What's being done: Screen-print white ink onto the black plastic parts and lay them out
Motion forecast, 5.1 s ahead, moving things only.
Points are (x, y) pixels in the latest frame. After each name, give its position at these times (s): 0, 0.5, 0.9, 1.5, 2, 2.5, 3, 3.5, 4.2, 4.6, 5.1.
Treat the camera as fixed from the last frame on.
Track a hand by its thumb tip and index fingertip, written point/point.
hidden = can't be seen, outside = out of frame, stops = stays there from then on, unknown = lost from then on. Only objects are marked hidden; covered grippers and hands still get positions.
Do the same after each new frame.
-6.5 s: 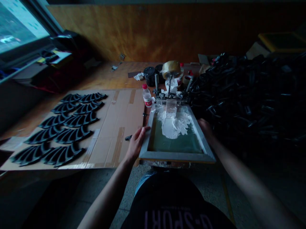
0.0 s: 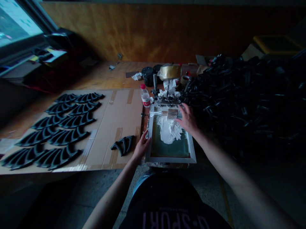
hinged screen-printing frame: (171, 134) (170, 134) (171, 134) (184, 99) (181, 98) (181, 98) (182, 112) (170, 133) (170, 133) (179, 115) (183, 98)
small ink squeegee: (172, 114) (173, 135) (168, 124) hidden hidden hidden (174, 95) (169, 118) (170, 127) (172, 98) hidden
curved black plastic part: hidden hidden hidden (170, 133) (117, 146) (115, 147) (113, 149) stops
curved black plastic part: hidden hidden hidden hidden hidden (200, 121) (169, 133) hidden hidden (169, 132) (155, 139)
left hand: (150, 138)/(147, 132) (151, 139)/(149, 135) (150, 137)/(148, 133) (142, 106)/(148, 104) (126, 146)/(130, 149) unknown
right hand: (179, 118)/(179, 110) (174, 138)/(172, 140) (169, 129)/(164, 123) (177, 131)/(180, 131) (192, 125)/(190, 125) (198, 124)/(195, 120) (177, 135)/(172, 132) (172, 123)/(171, 118) (171, 131)/(167, 128) (189, 114)/(189, 115) (168, 138)/(168, 139)

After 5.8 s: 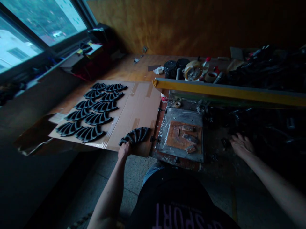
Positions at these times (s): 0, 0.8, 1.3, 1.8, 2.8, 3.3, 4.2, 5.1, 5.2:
hinged screen-printing frame: (222, 99) (222, 99) (222, 99) (222, 99) (222, 99) (222, 99) (222, 99) (185, 133) (185, 133)
small ink squeegee: (194, 93) (194, 93) (194, 93) (194, 93) (194, 93) (194, 93) (194, 93) (188, 112) (186, 117)
curved black plastic part: (146, 133) (146, 133) (147, 132) (142, 114) (143, 90) (138, 84) stops
curved black plastic part: (142, 134) (141, 134) (142, 133) (133, 111) (137, 87) (131, 81) (135, 85) stops
curved black plastic part: (137, 135) (135, 134) (134, 134) (117, 106) (130, 84) (126, 80) (132, 85) stops
curved black plastic part: (131, 136) (130, 136) (128, 137) (112, 107) (126, 84) (123, 81) (129, 85) stops
curved black plastic part: (125, 140) (124, 141) (122, 142) (108, 110) (123, 84) (120, 83) (125, 86) stops
curved black plastic part: (226, 143) (183, 132) stops
left hand: (128, 142)/(129, 146) (140, 143)/(134, 138) (144, 140)/(139, 136) (134, 122)/(131, 116) (139, 95)/(139, 91) (135, 88)/(133, 86) (138, 125)/(138, 121) (165, 135)/(162, 127) (165, 135)/(162, 127)
right hand: (234, 144)/(229, 144) (186, 133)/(189, 133) (147, 140)/(147, 139) (137, 129)/(134, 118) (140, 121)/(139, 115) (140, 122)/(138, 115) (166, 135)/(167, 125) (191, 118)/(192, 108) (187, 121)/(186, 116)

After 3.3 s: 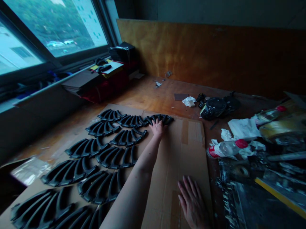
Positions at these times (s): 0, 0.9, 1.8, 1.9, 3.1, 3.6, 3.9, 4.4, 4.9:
hinged screen-printing frame: (282, 191) (282, 191) outside outside outside outside outside outside outside
curved black plastic part: (164, 119) (182, 134) stops
curved black plastic part: (160, 118) (176, 133) stops
curved black plastic part: (154, 118) (169, 131) stops
curved black plastic part: (149, 120) (162, 130) stops
left hand: (166, 126)/(162, 122) (183, 212)/(176, 193) outside outside unknown
right hand: (180, 196)/(178, 182) outside outside outside outside outside outside outside outside

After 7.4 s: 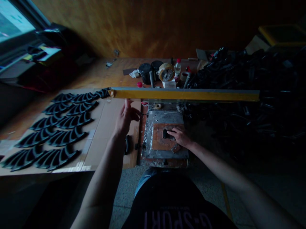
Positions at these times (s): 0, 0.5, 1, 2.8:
hinged screen-printing frame: (181, 99) (171, 135) (169, 134) (177, 103)
small ink squeegee: (170, 85) (170, 85) (171, 138) (169, 89)
curved black plastic part: (129, 142) (122, 145) stops
curved black plastic part: (167, 134) hidden hidden (117, 147)
left hand: (127, 103)/(137, 107) (147, 136)/(144, 129) (149, 137)/(146, 131) (123, 145)/(120, 157)
right hand: (173, 135)/(167, 134) (186, 116)/(186, 108) (174, 138)/(171, 141) (207, 117)/(203, 112)

